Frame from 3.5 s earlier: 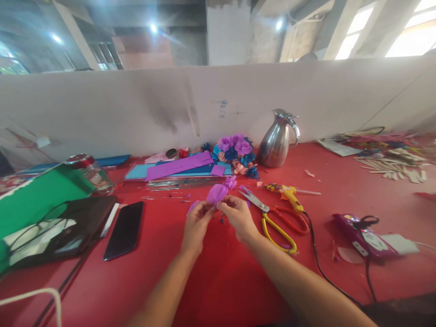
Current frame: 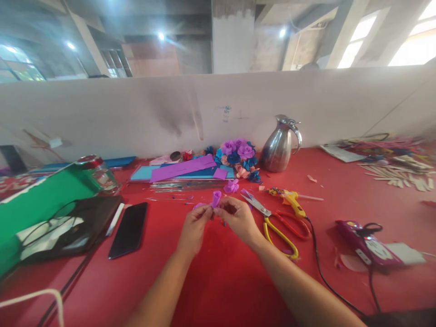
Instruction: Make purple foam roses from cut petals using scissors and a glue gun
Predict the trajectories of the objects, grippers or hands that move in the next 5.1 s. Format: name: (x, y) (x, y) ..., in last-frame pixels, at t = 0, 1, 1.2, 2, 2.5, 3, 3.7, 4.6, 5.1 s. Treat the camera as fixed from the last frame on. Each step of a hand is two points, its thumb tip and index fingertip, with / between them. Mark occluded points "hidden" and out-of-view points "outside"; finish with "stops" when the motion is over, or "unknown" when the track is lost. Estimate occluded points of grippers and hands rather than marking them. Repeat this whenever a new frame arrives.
purple foam rose bud: (216, 200) (215, 197) (214, 197) (215, 195) (218, 195) (210, 192) (205, 191) (208, 193) (208, 193)
yellow hot glue gun: (291, 198) (291, 198) (291, 198) (291, 198) (291, 198) (291, 198) (289, 190) (233, 204) (237, 203)
left hand: (213, 208)/(214, 214) (217, 213)/(215, 212) (217, 213)/(215, 211) (215, 209)/(215, 208) (216, 210)/(216, 208) (210, 207)/(209, 205) (204, 206)/(202, 203) (207, 208)/(203, 206) (207, 208)/(204, 206)
right hand: (215, 209)/(216, 212) (219, 208)/(213, 209) (217, 209)/(213, 209) (218, 207)/(217, 208) (218, 208)/(218, 210) (221, 206)/(219, 208) (285, 198)/(289, 201) (229, 214)/(232, 214) (232, 213)/(235, 212)

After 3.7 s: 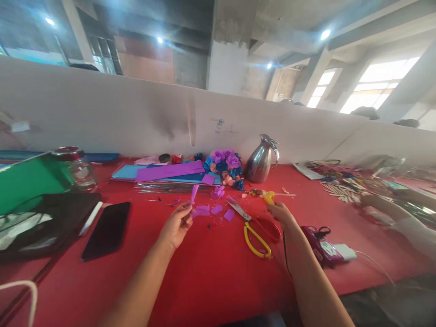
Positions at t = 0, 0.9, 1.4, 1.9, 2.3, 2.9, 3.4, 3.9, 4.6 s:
purple foam rose bud: (194, 193) (197, 195) (197, 196) (196, 195) (200, 195) (204, 196) (202, 199) (200, 204) (200, 200)
yellow hot glue gun: (267, 197) (222, 205) (225, 205) (258, 207) (279, 208) stops
left hand: (192, 208)/(191, 204) (194, 209)/(191, 208) (194, 210)/(191, 208) (195, 208)/(194, 207) (197, 206)/(197, 207) (200, 208)/(200, 208) (198, 208)/(198, 207) stops
right hand: (263, 205)/(266, 207) (216, 215)/(218, 216) (219, 214)/(221, 214) unknown

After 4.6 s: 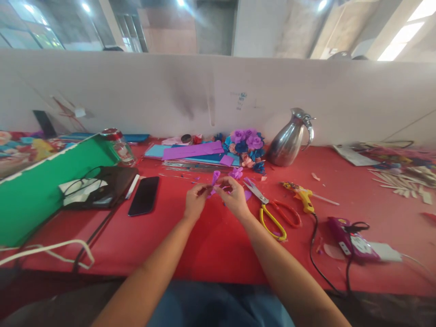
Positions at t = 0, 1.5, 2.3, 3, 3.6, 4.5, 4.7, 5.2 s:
purple foam rose bud: (215, 179) (214, 184) (209, 180) (210, 179) (216, 181) (217, 182) (216, 181) (201, 173)
left hand: (212, 189)/(212, 186) (211, 189)/(213, 188) (213, 190)/(213, 188) (213, 189)/(213, 189) (214, 190)/(213, 190) (214, 190)/(214, 190) (214, 190)/(215, 190) (206, 183)/(203, 181)
right hand: (215, 187)/(217, 184) (220, 186)/(217, 187) (213, 190)/(212, 185) (218, 186)/(216, 182) (220, 186)/(218, 185) (225, 184)/(220, 185) (223, 184)/(219, 184) (232, 184)/(226, 181)

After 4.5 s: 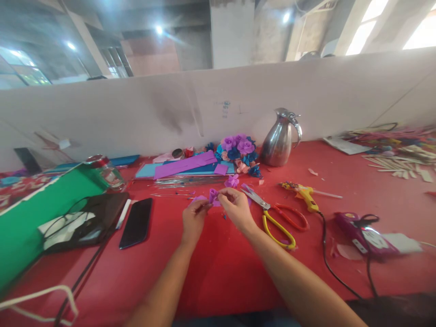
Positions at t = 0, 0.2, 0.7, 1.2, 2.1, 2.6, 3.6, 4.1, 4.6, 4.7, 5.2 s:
purple foam rose bud: (213, 195) (211, 194) (195, 189) (180, 189) (198, 191) (199, 193) (206, 196) (207, 194) (203, 190) (202, 190) (197, 188)
purple foam petal: hidden hidden (217, 201) (207, 207) (207, 194) (213, 205) (212, 200) (219, 212) (233, 216) (232, 217) (222, 193)
left hand: (211, 205)/(212, 205) (211, 204)/(212, 204) (201, 199)/(199, 196) (187, 195)/(184, 197) (207, 202)/(203, 203) (208, 203)/(204, 202) (209, 204)/(206, 202) (211, 204)/(208, 202) (208, 200)/(204, 200) (208, 201)/(204, 201) (205, 199)/(200, 199)
right hand: (220, 197)/(216, 199) (219, 198)/(215, 198) (229, 194)/(223, 192) (209, 214)/(206, 211) (211, 201)/(208, 199) (211, 206)/(203, 202) (209, 203)/(207, 200) (212, 199)/(210, 199) (236, 211)/(236, 209) (236, 210)/(235, 211) (226, 196)/(226, 187)

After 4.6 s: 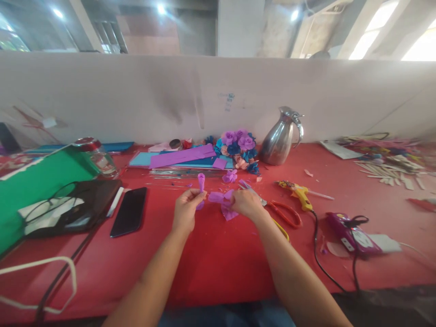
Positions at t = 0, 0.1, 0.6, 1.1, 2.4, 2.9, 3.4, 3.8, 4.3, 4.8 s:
purple foam rose bud: (202, 183) (200, 182) (196, 180) (200, 182) (190, 185) (193, 186) (198, 192) (209, 198) (215, 199) (215, 199)
yellow hot glue gun: (300, 193) (300, 193) (300, 193) (300, 193) (300, 193) (300, 193) (300, 193) (300, 189) (268, 208) (260, 210)
purple foam petal: (229, 211) (228, 211) (220, 187) (219, 222) stops
left hand: (206, 193)/(202, 193) (206, 193)/(202, 193) (203, 191)/(198, 191) (206, 194)/(200, 194) (206, 192)/(201, 191) (208, 193)/(205, 191) (215, 199)/(211, 200) (220, 211)/(217, 211) (217, 215)/(217, 215) (218, 216)/(217, 214)
right hand: (232, 205)/(233, 204) (232, 205)/(231, 205) (223, 190)/(224, 182) (231, 197)/(229, 196) (219, 196)/(214, 197) (214, 196)/(213, 196) (268, 185)/(267, 183) (293, 194)/(296, 192) (266, 217)/(266, 218) unknown

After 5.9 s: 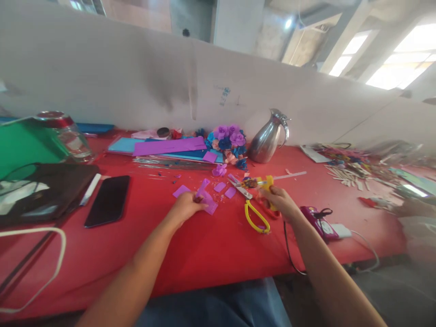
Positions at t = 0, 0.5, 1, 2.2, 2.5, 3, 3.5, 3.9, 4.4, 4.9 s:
purple foam rose bud: (202, 188) (181, 179) (173, 178) (200, 173) (206, 176) (212, 176) stops
purple foam petal: (211, 207) (211, 207) (195, 198) (219, 173) (197, 202) (211, 177) stops
left hand: (209, 206)/(203, 202) (203, 190)/(192, 194) (200, 187)/(190, 190) (204, 185)/(203, 187) (208, 191)/(204, 189) (212, 189)/(209, 192) (213, 191)/(209, 193) (212, 189)/(209, 195) (210, 188)/(209, 195) (209, 188)/(210, 194)
right hand: (258, 191)/(261, 199) (231, 190)/(230, 188) (202, 194)/(197, 191) (214, 181)/(215, 183) (206, 198)/(197, 205) (214, 182)/(215, 184) stops

